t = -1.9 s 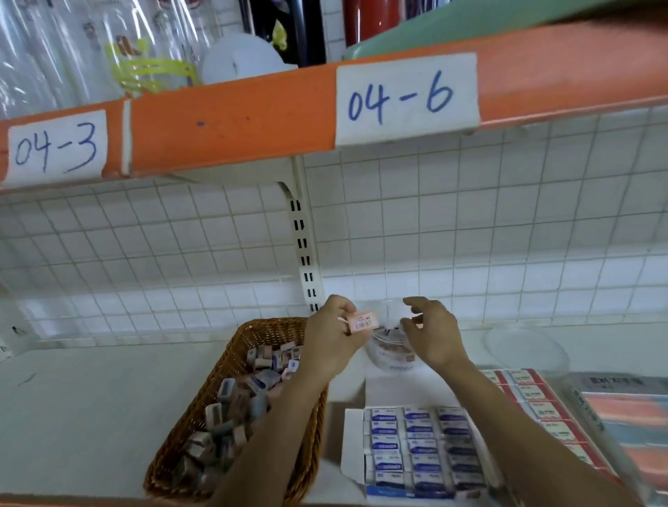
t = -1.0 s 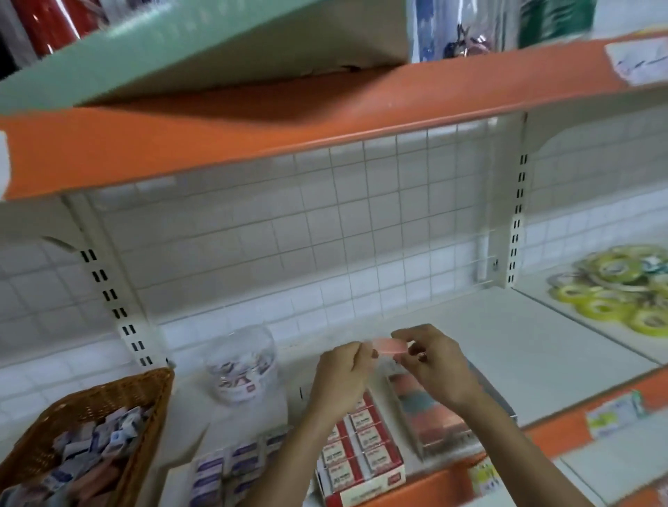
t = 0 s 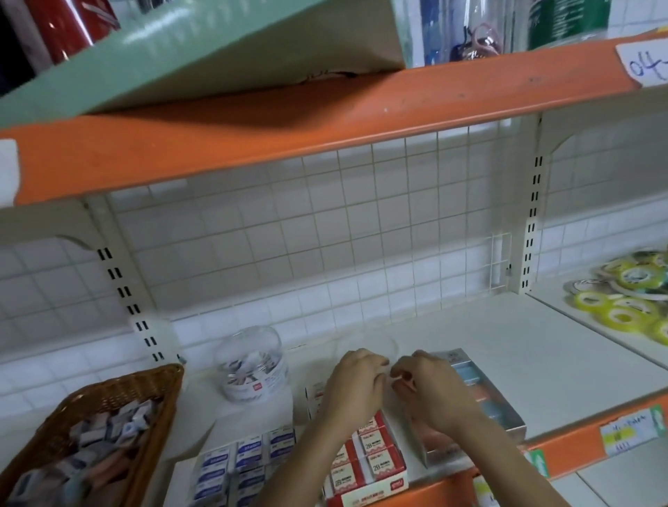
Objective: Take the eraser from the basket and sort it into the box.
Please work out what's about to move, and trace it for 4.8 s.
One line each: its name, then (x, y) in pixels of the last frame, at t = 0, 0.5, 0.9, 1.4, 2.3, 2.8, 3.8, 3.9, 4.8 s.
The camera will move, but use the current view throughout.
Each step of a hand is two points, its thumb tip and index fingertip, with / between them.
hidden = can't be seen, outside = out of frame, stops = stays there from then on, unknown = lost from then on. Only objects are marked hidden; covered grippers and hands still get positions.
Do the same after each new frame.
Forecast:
pink eraser: hidden hidden hidden hidden hidden hidden (263, 361) (291, 355) (447, 396)
small white sleeved eraser: hidden hidden hidden hidden (125, 417) (140, 386) hidden hidden hidden
left hand: (382, 364)/(391, 352) (244, 387)/(256, 372) (128, 437)/(130, 406) (131, 445)/(115, 415) (110, 439)/(120, 425) (116, 396)/(117, 396) (264, 345)/(267, 357) (286, 346)/(288, 355) (425, 405)/(425, 383)
right hand: (394, 374)/(386, 371) (249, 397)/(242, 384) (148, 437)/(139, 428) (127, 430)/(121, 415) (131, 418)/(121, 402) (141, 395)/(137, 375) (290, 366)/(273, 346) (316, 360)/(302, 341) (457, 403)/(436, 394)

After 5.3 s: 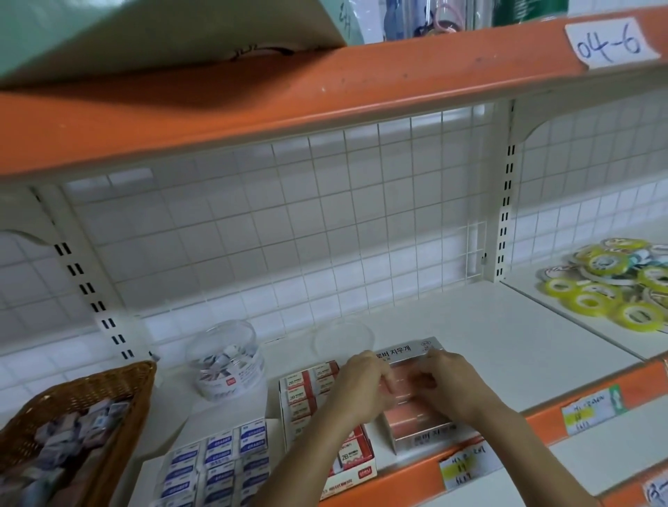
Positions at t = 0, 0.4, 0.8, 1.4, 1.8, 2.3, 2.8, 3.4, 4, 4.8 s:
pink eraser: (417, 383) (408, 386) (399, 390) hidden hidden hidden hidden hidden hidden hidden
pink eraser: hidden hidden hidden hidden hidden hidden (87, 406) (189, 359) (332, 338) (441, 376)
left hand: (398, 393)/(398, 386) (333, 362)/(342, 362) (211, 387)/(226, 379) (79, 448)/(77, 414) (78, 454)/(79, 424) (83, 453)/(78, 447) (92, 396)/(93, 399) (176, 362)/(177, 349) (315, 332)/(323, 328) (418, 387)/(419, 369)
right hand: (417, 385)/(410, 388) (346, 372)/(339, 364) (220, 397)/(213, 379) (74, 451)/(68, 412) (102, 416)/(102, 407) (102, 412)/(99, 392) (107, 378)/(109, 369) (231, 344)/(219, 324) (337, 343)/(329, 329) (442, 369)/(436, 377)

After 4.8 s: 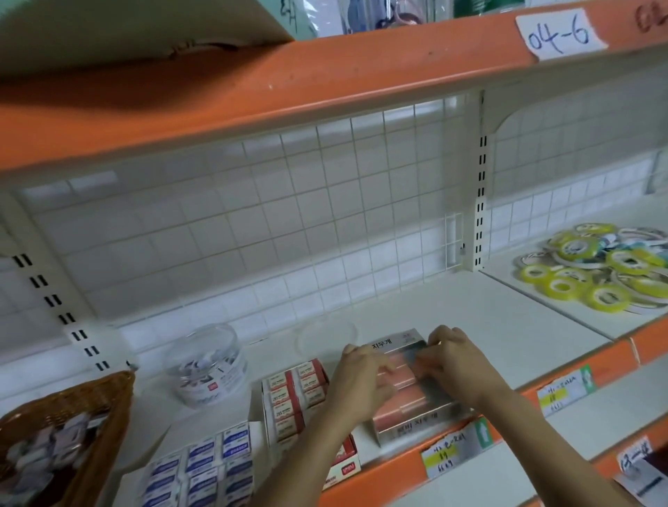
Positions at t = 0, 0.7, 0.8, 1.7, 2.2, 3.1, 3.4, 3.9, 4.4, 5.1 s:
light blue eraser: hidden hidden hidden hidden hidden (152, 378) (197, 361) (305, 342) (369, 395) hidden
left hand: (399, 380)/(400, 362) (326, 357)/(333, 348) (291, 364)/(300, 354) (55, 463)/(62, 456) (85, 456)/(85, 449) (171, 380)/(172, 361) (212, 359)/(214, 343) (296, 333)/(312, 341) (348, 357)/(362, 350) (336, 352)/(343, 336)
right hand: (423, 361)/(417, 369) (337, 360)/(325, 352) (305, 370)/(295, 359) (56, 457)/(66, 437) (86, 419)/(90, 422) (187, 368)/(179, 340) (229, 367)/(206, 341) (325, 349)/(307, 325) (391, 397)/(364, 392) (350, 361)/(340, 357)

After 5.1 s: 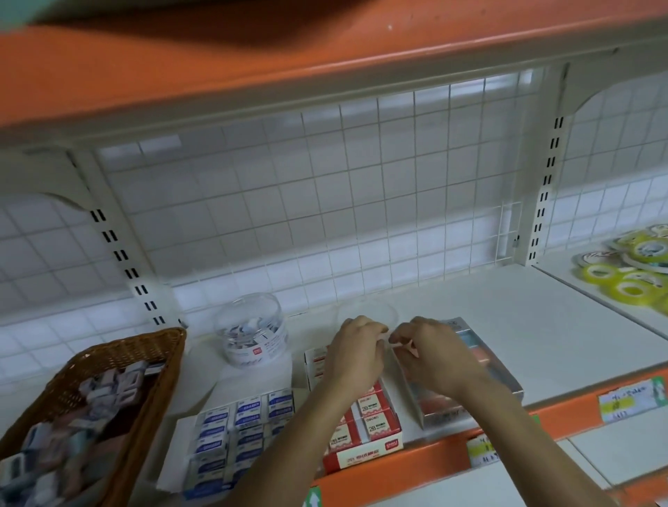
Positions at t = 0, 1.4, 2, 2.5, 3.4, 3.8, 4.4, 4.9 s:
white eraser with blue label: hidden hidden hidden (157, 349) (239, 409) (237, 420) hidden hidden
left hand: (380, 332)/(388, 317) (92, 410)/(93, 404) (119, 431)/(106, 429) (156, 347)/(159, 337) (219, 396)/(227, 385) (225, 404)/(230, 394) (135, 375)/(148, 369) (98, 395)/(100, 397)
right hand: (396, 341)/(385, 337) (110, 408)/(100, 377) (107, 383)/(94, 373) (202, 318)/(201, 304) (243, 407)/(228, 403) (241, 431)/(227, 425) (149, 400)/(143, 395) (127, 386)/(130, 382)

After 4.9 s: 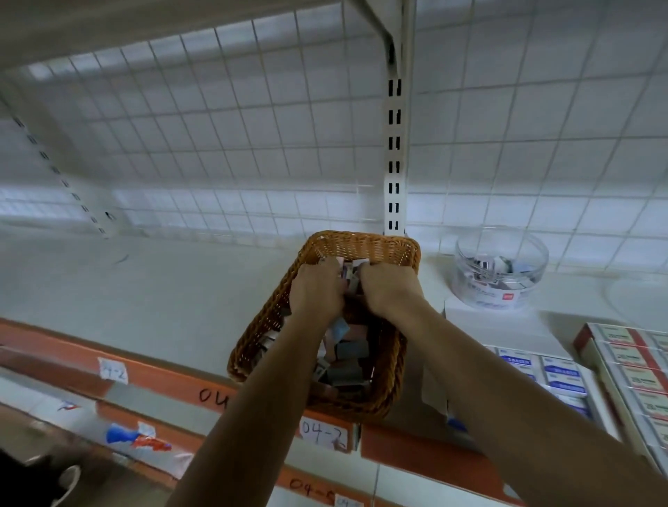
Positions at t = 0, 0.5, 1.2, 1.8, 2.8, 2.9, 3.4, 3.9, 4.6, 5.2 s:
pink eraser: hidden (359, 266) (486, 268) (583, 353) outside outside outside outside outside outside
small white sleeved eraser: (360, 266) (393, 260) hidden hidden hidden hidden hidden hidden hidden hidden
left hand: (338, 278)/(338, 280) (356, 247)/(350, 268) (466, 283)/(478, 252) (509, 334)/(528, 319) outside outside outside outside (545, 318)/(556, 305) (327, 298)/(326, 283)
right hand: (368, 281)/(366, 278) (392, 266)/(391, 246) (532, 271)/(513, 235) (574, 359)/(560, 333) outside outside outside outside (576, 338)/(565, 295) (350, 325)/(345, 315)

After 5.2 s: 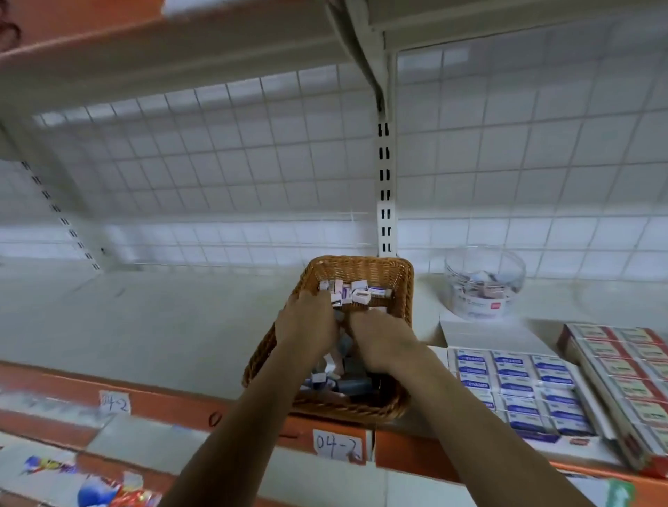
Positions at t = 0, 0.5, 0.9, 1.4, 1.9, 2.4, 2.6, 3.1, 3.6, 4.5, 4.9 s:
pink eraser: hidden hidden hidden hidden hidden (413, 283) (451, 282) (583, 307) outside outside hidden
small white sleeved eraser: hidden hidden hidden hidden (366, 298) (472, 268) (493, 273) hidden hidden hidden hidden
left hand: (331, 316)/(329, 302) (342, 320)/(347, 306) (348, 334)/(350, 335) (342, 335)/(348, 323) (351, 296)/(353, 298) (408, 285)/(413, 269) (441, 278)/(444, 269) (558, 299)/(583, 292) outside outside outside
right hand: (356, 338)/(350, 330) (359, 335)/(354, 320) (361, 319)/(357, 308) (361, 320)/(354, 315) (364, 303)/(364, 284) (470, 272)/(466, 258) (493, 265)/(495, 248) (594, 325)/(579, 288) outside outside outside

